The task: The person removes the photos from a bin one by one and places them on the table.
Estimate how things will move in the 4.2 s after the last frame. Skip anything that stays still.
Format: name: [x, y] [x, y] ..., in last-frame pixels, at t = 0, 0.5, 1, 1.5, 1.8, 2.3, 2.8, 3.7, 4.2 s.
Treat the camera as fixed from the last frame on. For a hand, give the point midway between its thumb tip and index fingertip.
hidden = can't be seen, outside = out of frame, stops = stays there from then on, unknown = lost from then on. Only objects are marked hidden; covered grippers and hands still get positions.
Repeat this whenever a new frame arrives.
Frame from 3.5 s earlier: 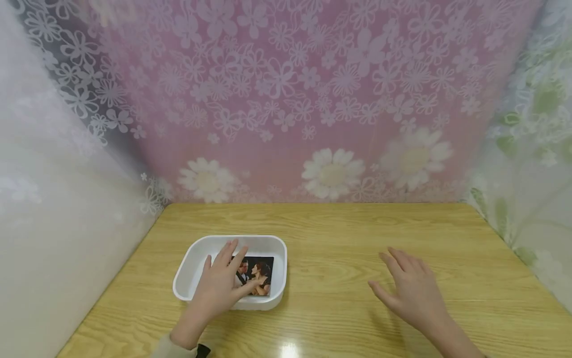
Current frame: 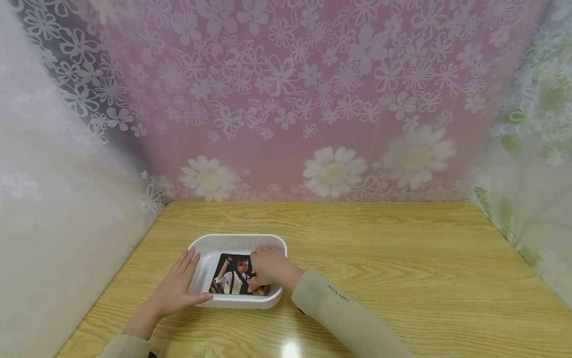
photo of a couple, man in suspenders: [241, 274] [242, 273] [242, 271] [241, 270] [241, 270] [241, 270] [239, 255] [308, 225] [321, 234]
right hand: [259, 275] [258, 272] [256, 258] [255, 252] [256, 250] [257, 249] [264, 239] [331, 230] [342, 237]

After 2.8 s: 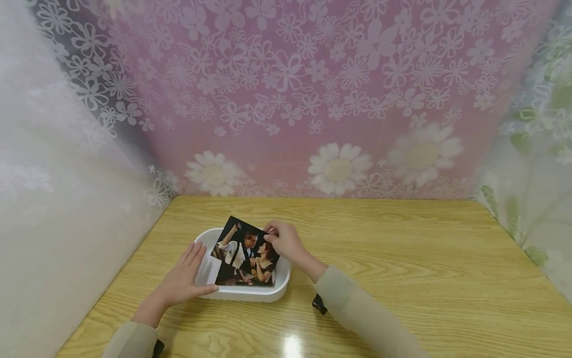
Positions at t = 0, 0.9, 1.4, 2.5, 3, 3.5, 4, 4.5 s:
photo of a couple, man in suspenders: [245, 250] [313, 220] [326, 231] [324, 240] stops
right hand: [270, 234] [336, 226] [347, 234] [343, 248] [341, 247] [331, 236] [302, 241] [268, 250]

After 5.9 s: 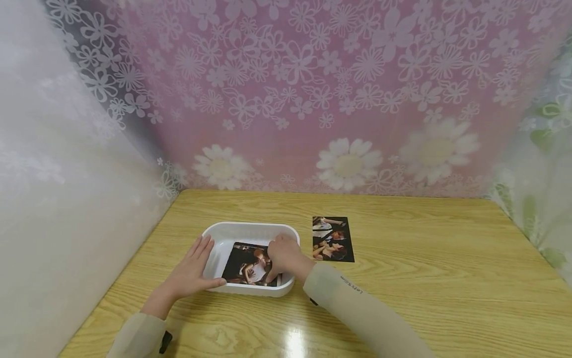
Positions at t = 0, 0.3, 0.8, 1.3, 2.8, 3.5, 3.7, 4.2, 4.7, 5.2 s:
photo of an embracing couple: [253, 265] [252, 266] [247, 261] [248, 255] [327, 221] [391, 239] [394, 239] [390, 239] [386, 241] [384, 241]
right hand: [278, 270] [274, 266] [270, 247] [272, 239] [345, 197] [384, 210] [387, 210] [384, 213] [375, 219] [375, 220]

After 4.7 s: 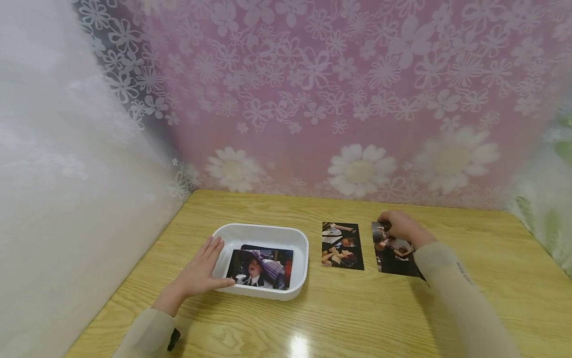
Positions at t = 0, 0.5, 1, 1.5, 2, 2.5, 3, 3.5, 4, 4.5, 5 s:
right hand: [387, 226] [387, 228] [385, 226] [371, 224] [328, 234] [292, 244] [274, 254] [274, 266] [281, 272] [285, 273] [284, 267]

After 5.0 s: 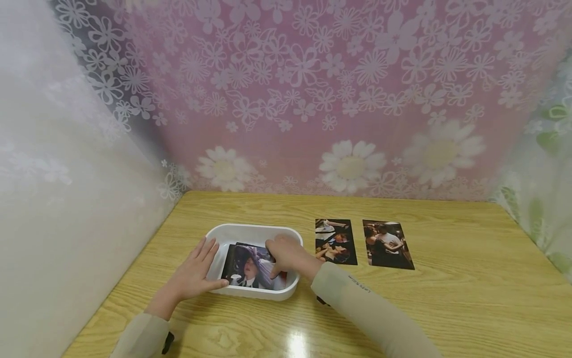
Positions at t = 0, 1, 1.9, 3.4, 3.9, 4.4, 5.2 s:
photo of a woman in a purple hat: [253, 267] [250, 265] [255, 246] hidden hidden [445, 246] [446, 247]
right hand: [278, 266] [273, 255] [282, 235] unknown

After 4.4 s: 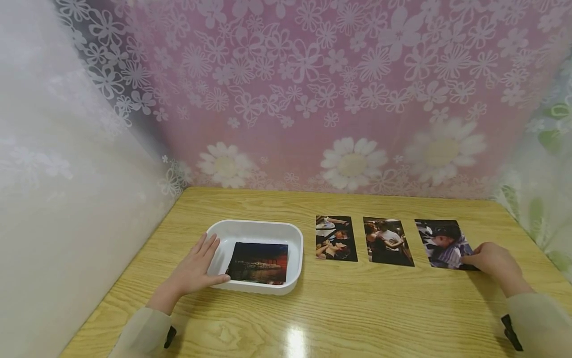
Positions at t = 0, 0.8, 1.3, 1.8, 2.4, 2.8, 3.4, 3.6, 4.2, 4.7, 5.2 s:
right hand: [471, 263] [420, 240] [342, 239] [293, 250] [271, 256] [269, 263] [272, 264] [272, 264] [272, 252] [272, 247] [275, 246]

